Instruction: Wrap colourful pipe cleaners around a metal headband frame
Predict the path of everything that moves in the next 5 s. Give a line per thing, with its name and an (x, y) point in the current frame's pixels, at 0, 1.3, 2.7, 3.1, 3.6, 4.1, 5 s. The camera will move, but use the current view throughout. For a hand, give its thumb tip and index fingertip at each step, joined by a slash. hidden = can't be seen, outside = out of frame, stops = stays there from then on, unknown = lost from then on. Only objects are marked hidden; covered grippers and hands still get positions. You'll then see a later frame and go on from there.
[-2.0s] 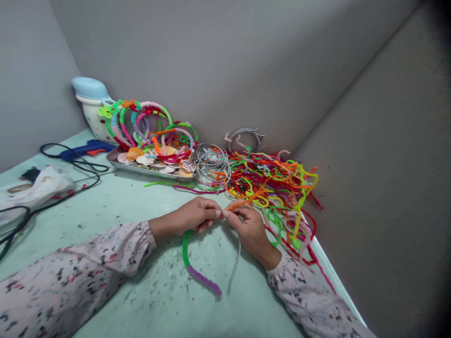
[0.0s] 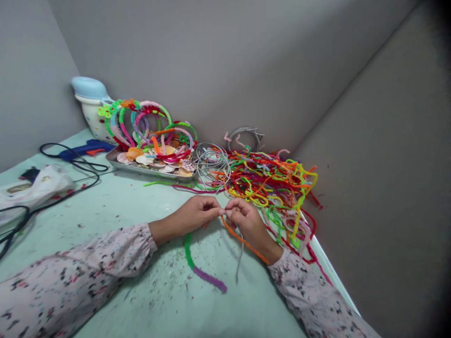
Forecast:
metal headband with green and purple wrapping: (188, 254) (190, 253) (188, 248) (188, 250) (183, 249) (176, 246) (190, 246)
orange pipe cleaner: (243, 240) (234, 238) (235, 230) (226, 209) (223, 212) (222, 215) (233, 199)
left hand: (225, 211)/(219, 218) (219, 210)/(220, 214) (219, 205)/(217, 210) (220, 208)/(217, 212) (221, 211)/(216, 214) (218, 217)/(215, 218) (218, 203)/(217, 207)
right hand: (228, 213)/(228, 209) (224, 215)/(222, 211) (225, 210)/(222, 204) (224, 212)/(221, 208) (228, 217)/(221, 214) (229, 224)/(219, 219) (229, 203)/(225, 209)

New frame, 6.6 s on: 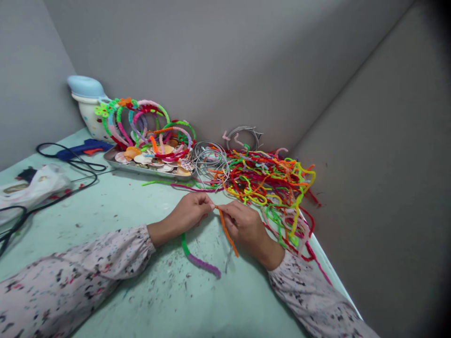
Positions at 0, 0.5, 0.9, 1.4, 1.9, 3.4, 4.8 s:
orange pipe cleaner: (228, 234) (231, 231) (228, 239) (224, 239) (229, 236) (222, 200) (224, 206)
left hand: (215, 206)/(212, 211) (216, 207)/(214, 210) (216, 209)/(217, 214) (215, 211)/(216, 214) (217, 210)/(216, 215) (217, 196)/(211, 202) (218, 204)/(217, 209)
right hand: (225, 215)/(216, 210) (228, 209)/(220, 208) (224, 209)/(223, 212) (223, 214)/(217, 211) (225, 213)/(220, 208) (233, 197)/(229, 208) (228, 200)/(228, 211)

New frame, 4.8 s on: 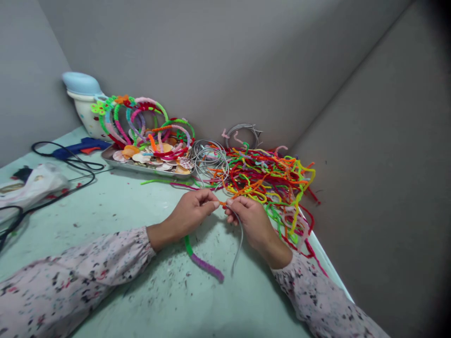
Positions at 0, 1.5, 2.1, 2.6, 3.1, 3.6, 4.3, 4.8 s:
orange pipe cleaner: (224, 205) (223, 204) (226, 216) (221, 225) (224, 216) (216, 234) (222, 233) (226, 223)
right hand: (228, 199)/(228, 209) (226, 211)/(225, 214) (227, 212)/(229, 217) (228, 212)/(227, 218) (227, 205)/(226, 212) (223, 211)/(226, 217) (225, 214)/(225, 217) (227, 211)/(223, 204)

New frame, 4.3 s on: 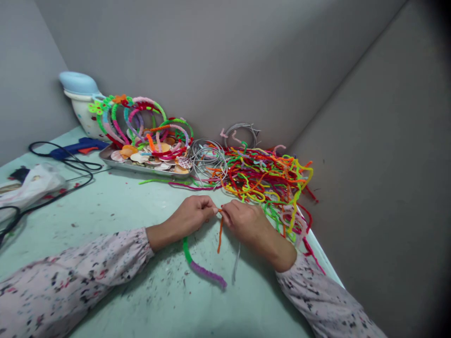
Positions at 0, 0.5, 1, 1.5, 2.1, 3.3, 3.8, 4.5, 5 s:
metal headband with green and purple wrapping: (187, 254) (187, 247) (187, 248) (183, 246) (188, 243) (189, 247) (188, 247) (192, 239) (191, 237)
orange pipe cleaner: (221, 232) (225, 222) (227, 219) (222, 209) (225, 198) (225, 200) (229, 200) (234, 197) (232, 205)
left hand: (218, 209)/(215, 215) (218, 201)/(214, 207) (218, 203)/(214, 209) (219, 209)/(215, 213) (216, 202)/(213, 205) (216, 202)/(215, 206) (216, 202)/(214, 207) (221, 201)/(220, 204) (222, 200)/(220, 205)
right hand: (223, 214)/(224, 216) (226, 210)/(221, 204) (224, 208)/(220, 206) (232, 213)/(226, 217) (233, 199)/(230, 201) (223, 205)/(222, 208) (224, 206)/(220, 207) (228, 203)/(223, 200) (227, 205)/(222, 203)

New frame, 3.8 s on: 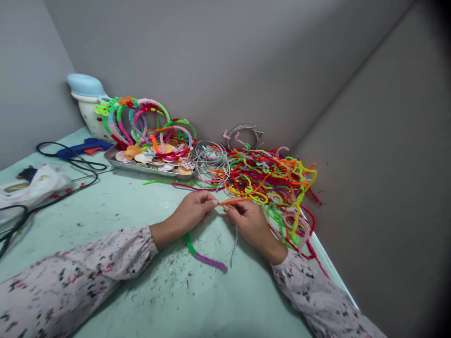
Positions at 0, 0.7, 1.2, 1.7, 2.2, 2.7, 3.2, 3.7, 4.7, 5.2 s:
metal headband with green and purple wrapping: (190, 247) (194, 240) (194, 238) (194, 238) (192, 236) (192, 236) (192, 239) (191, 237) stops
orange pipe cleaner: (232, 201) (237, 198) (234, 206) (227, 217) (229, 216) (227, 220) (229, 223) (228, 221) (231, 212) (228, 215)
left hand: (219, 202)/(216, 208) (224, 202)/(223, 205) (225, 200)/(223, 205) (225, 199)/(222, 204) (226, 200)/(224, 204) (226, 199)/(225, 199) (227, 202)/(224, 205) (226, 205)/(223, 207) (225, 197)/(221, 200) (227, 200)/(222, 204)
right hand: (227, 206)/(222, 208) (230, 204)/(226, 201) (230, 206)/(224, 204) (232, 208)/(223, 207) (229, 201)/(228, 205) (228, 203)/(228, 205) (231, 208)/(226, 206) (232, 210)/(226, 203) (229, 202)/(227, 199) (226, 204)/(226, 204)

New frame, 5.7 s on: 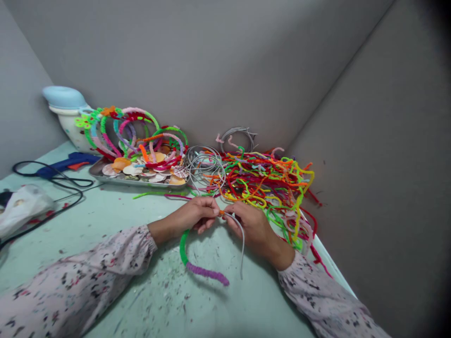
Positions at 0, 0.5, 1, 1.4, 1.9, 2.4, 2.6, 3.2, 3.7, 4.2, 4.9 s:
metal headband with green and purple wrapping: (183, 253) (181, 254) (191, 251) (193, 253) (191, 254) (190, 255) (190, 255) (191, 253) (190, 255) (187, 255) (186, 256)
orange pipe cleaner: (223, 214) (223, 216) (224, 205) (228, 202) (233, 201) (231, 206) (230, 215) (232, 221) (229, 225) (228, 228) hidden
right hand: (227, 218)/(223, 216) (232, 221)/(225, 221) (231, 202)/(226, 212) (228, 206)/(223, 212) (227, 209)/(225, 212) (229, 213)/(224, 209) (227, 215)/(222, 212) (231, 213)/(222, 212) (231, 214)/(222, 215) (225, 211)/(226, 213) (229, 220)/(224, 219)

